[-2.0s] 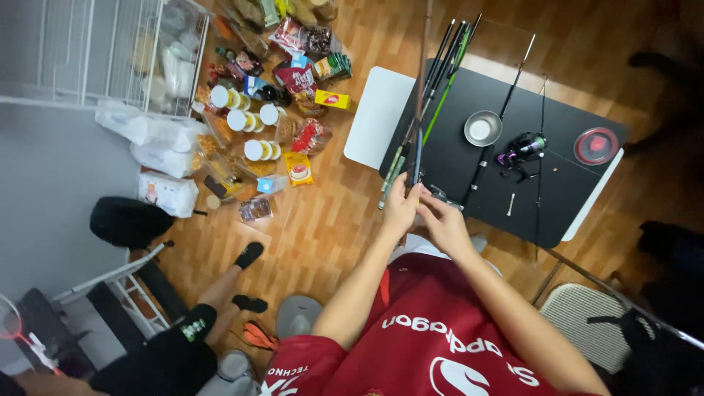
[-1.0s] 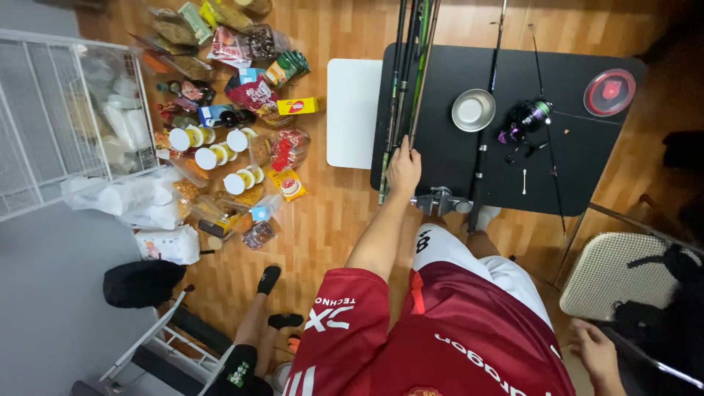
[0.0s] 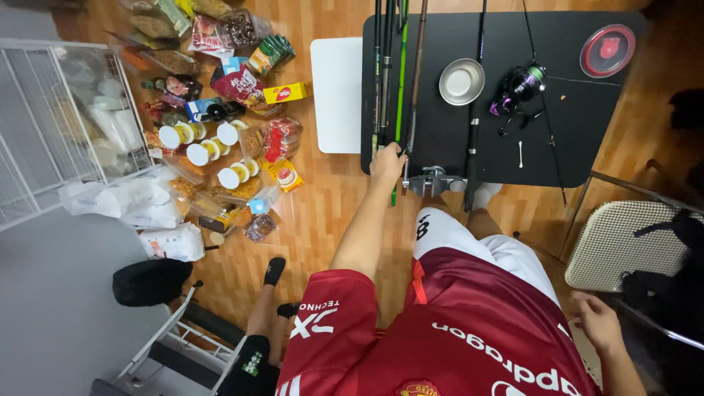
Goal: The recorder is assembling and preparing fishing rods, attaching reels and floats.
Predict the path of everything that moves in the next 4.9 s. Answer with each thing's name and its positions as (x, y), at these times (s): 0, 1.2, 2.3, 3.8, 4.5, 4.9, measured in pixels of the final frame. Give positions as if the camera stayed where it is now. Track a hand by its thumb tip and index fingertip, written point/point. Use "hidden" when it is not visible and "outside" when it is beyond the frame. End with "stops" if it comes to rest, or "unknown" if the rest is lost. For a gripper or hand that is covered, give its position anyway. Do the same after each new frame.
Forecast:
brown telescopic fishing rod: (416, 86) (401, 55) (414, 31) stops
bright green fishing rod: (400, 88) (401, 53) stops
small steel bowl: (462, 81) (462, 81) (446, 77) (411, 90) (429, 89) (429, 89)
thin black rod tip section: (543, 105) (543, 105) (543, 105) (544, 103) (552, 91) (552, 91)
left hand: (405, 156)/(398, 150) (373, 136)/(360, 125) (440, 90)/(421, 83) (396, 106)/(380, 106) (516, 238)/(513, 229) (448, 249)/(440, 246)
right hand: (577, 297)/(572, 293) (391, 119)/(406, 115) (510, 182)/(507, 182) (554, 147)/(560, 143) (609, 147)/(607, 146) (570, 156)/(573, 151)

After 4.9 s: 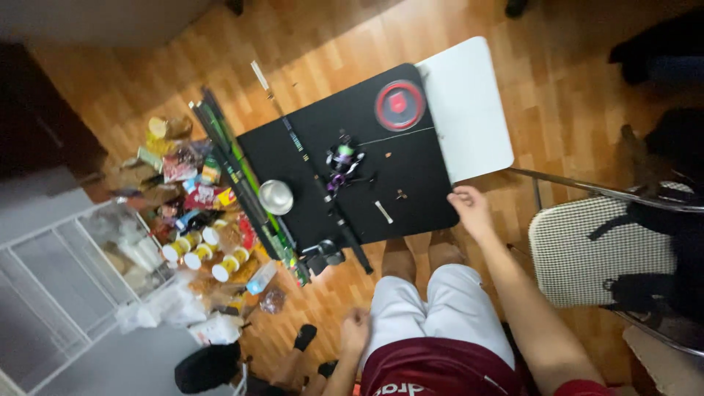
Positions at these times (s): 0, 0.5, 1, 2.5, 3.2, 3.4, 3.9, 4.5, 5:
small steel bowl: (276, 197) (276, 197) (276, 197) (276, 197) (295, 189) (294, 182) (304, 175) (299, 195) (287, 215)
clear lid with red ring: (399, 106) (399, 106) (399, 106) (399, 106) (399, 106) (399, 106) (441, 83) (294, 194) (275, 218)
small blue-silver fishing lure: hidden (433, 129) hidden (288, 196) (297, 184) (299, 181) (305, 173) (301, 193) hidden
left hand: (366, 311)/(363, 308) (367, 326)/(358, 328) (372, 328)/(365, 331) (359, 316)/(362, 316) (309, 202)/(293, 170) (313, 196)/(291, 163) (292, 177)/(287, 164) (287, 193)/(287, 188) (284, 209)/(282, 197)
right hand: (452, 195)/(456, 189) (442, 160)/(448, 153) (437, 130)/(443, 125) (289, 203)/(302, 199) (395, 256)/(400, 255) (406, 245)/(408, 243) (453, 74)/(460, 58) (312, 172)/(311, 163) (291, 201)/(292, 189)

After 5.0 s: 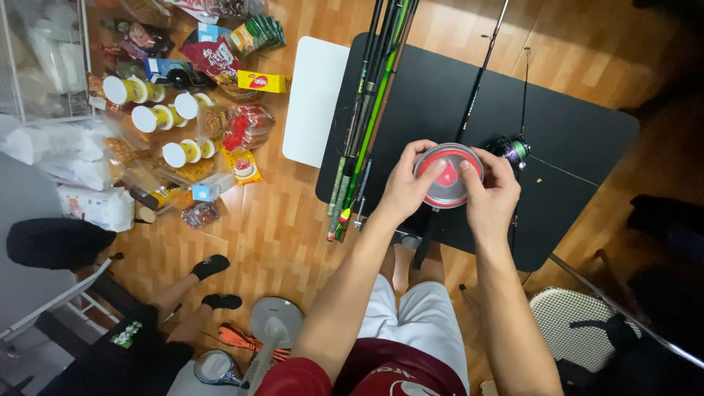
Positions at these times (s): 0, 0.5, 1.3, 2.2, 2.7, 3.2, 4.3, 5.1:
small steel bowl: (448, 176) (448, 188) (453, 181) (434, 150) (411, 104) (399, 105) stops
clear lid with red ring: (449, 175) (448, 187) (453, 180) (433, 149) (411, 103) (399, 104) stops
black rod section with foam handle: (462, 130) (462, 130) (462, 130) (462, 130) (462, 130) (462, 130) (432, 120) (455, 221)
thin black rod tip section: (519, 176) (519, 176) (519, 176) (519, 176) (519, 176) (526, 180) (607, 187) (535, 307)
left hand: (443, 167)/(435, 148) (444, 177)/(441, 162) (440, 169)/(448, 150) (422, 126)/(425, 134) (398, 97)/(396, 97) (438, 156)/(424, 149) (440, 142)/(438, 126) (440, 233)/(469, 228)
right hand: (464, 163)/(470, 151) (475, 177)/(467, 164) (423, 220)/(442, 187) (472, 137)/(466, 131) (533, 251)/(531, 245) (511, 219)/(518, 219) (545, 275)/(546, 271) (550, 385)/(547, 381)

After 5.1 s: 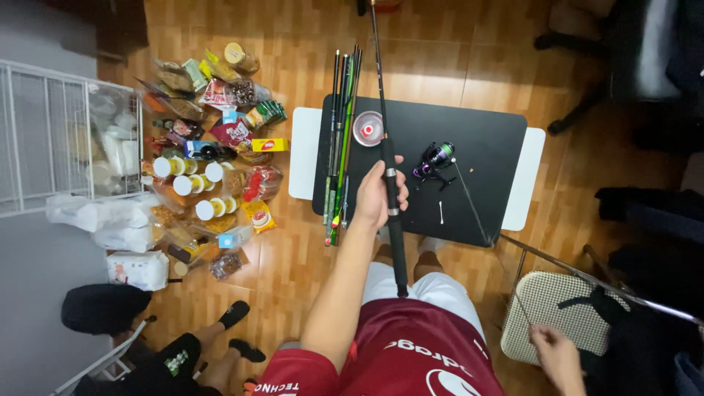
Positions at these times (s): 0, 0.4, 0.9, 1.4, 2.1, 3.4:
black rod section with foam handle: (388, 154) (392, 186) (405, 195) (459, 201) (482, 216) (400, 131)
thin black rod tip section: (491, 244) (521, 243) (516, 252) (501, 290) (512, 298) (489, 223)
left hand: (379, 162)/(400, 159) (394, 181)/(413, 179) (428, 189)/(426, 202) (471, 201)/(481, 194) (489, 217)/(500, 217) (407, 124)/(420, 113)
right hand: (536, 329)/(536, 330) (541, 324)/(537, 318) (531, 279)/(520, 283) (508, 328)/(500, 331) (515, 357)/(511, 355) outside

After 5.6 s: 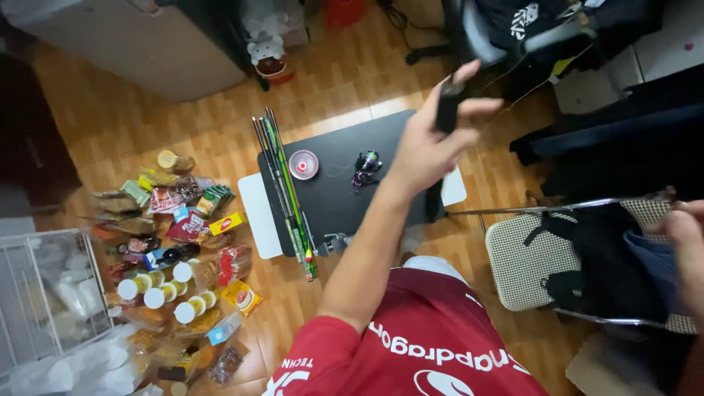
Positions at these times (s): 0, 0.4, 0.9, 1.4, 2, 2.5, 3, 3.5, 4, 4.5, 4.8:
black rod section with foam handle: (448, 108) (415, 107) (352, 146) (280, 139) (305, 187) (384, 183) (351, 160) (330, 159) (361, 251) (343, 308) (316, 301)
thin black rod tip section: (583, 116) (554, 118) (504, 148) (436, 178) (449, 163) (416, 180) (403, 170) (365, 146) (408, 236) (409, 290) (374, 285)
pale green fishing line: (523, 97) (513, 108) (442, 127) (388, 142) hidden hidden hidden (366, 150) (411, 193) (426, 177) (457, 173)
left hand: (462, 138)/(474, 86) (449, 131)/(468, 101) (374, 168)/(398, 152) (307, 156)/(329, 130) (332, 197)/(334, 185) (424, 185)/(429, 176) (393, 155)/(383, 134) (361, 165)/(360, 150) (386, 265)/(387, 256) (376, 326)/(380, 317) (351, 318)/(353, 308)
right hand: (670, 225)/(659, 230) (621, 224)/(620, 224) (569, 239)/(558, 243) (542, 248)/(543, 241) (572, 251)/(578, 250) (516, 256)/(522, 250) (462, 196)/(461, 178) (388, 157)/(387, 150) (432, 145)/(448, 129) (452, 97)/(475, 89) (522, 99)/(533, 110)

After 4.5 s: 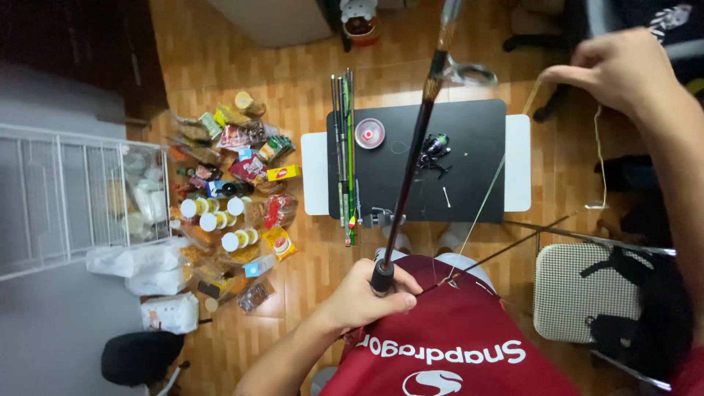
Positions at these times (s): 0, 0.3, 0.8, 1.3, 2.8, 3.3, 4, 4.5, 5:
black rod section with foam handle: (382, 276) (356, 262) (371, 246) (365, 233) (335, 201) (334, 117) (335, 164) (352, 126) (454, 147)
thin black rod tip section: (453, 277) (417, 263) (427, 240) (415, 226) (371, 173) (362, 178) (346, 189) (356, 123) (457, 137)
pale green fishing line: (500, 167) (529, 172) (459, 180) stops
left hand: (412, 302)/(417, 294) (386, 288)/(390, 280) (400, 268)/(404, 259) (391, 254)/(394, 247) (356, 211)/(356, 202) (359, 134)/(358, 129) (353, 174)/(355, 171) (368, 132)/(369, 136) (382, 124)/(369, 110)
right hand: (553, 85)/(584, 81) (633, 104)/(642, 121) (441, 248)/(434, 223) (478, 220)/(470, 217) (440, 168)/(432, 164) (362, 179)/(370, 176) (388, 175)/(384, 167) (381, 166)/(378, 153) (460, 183)/(463, 180)

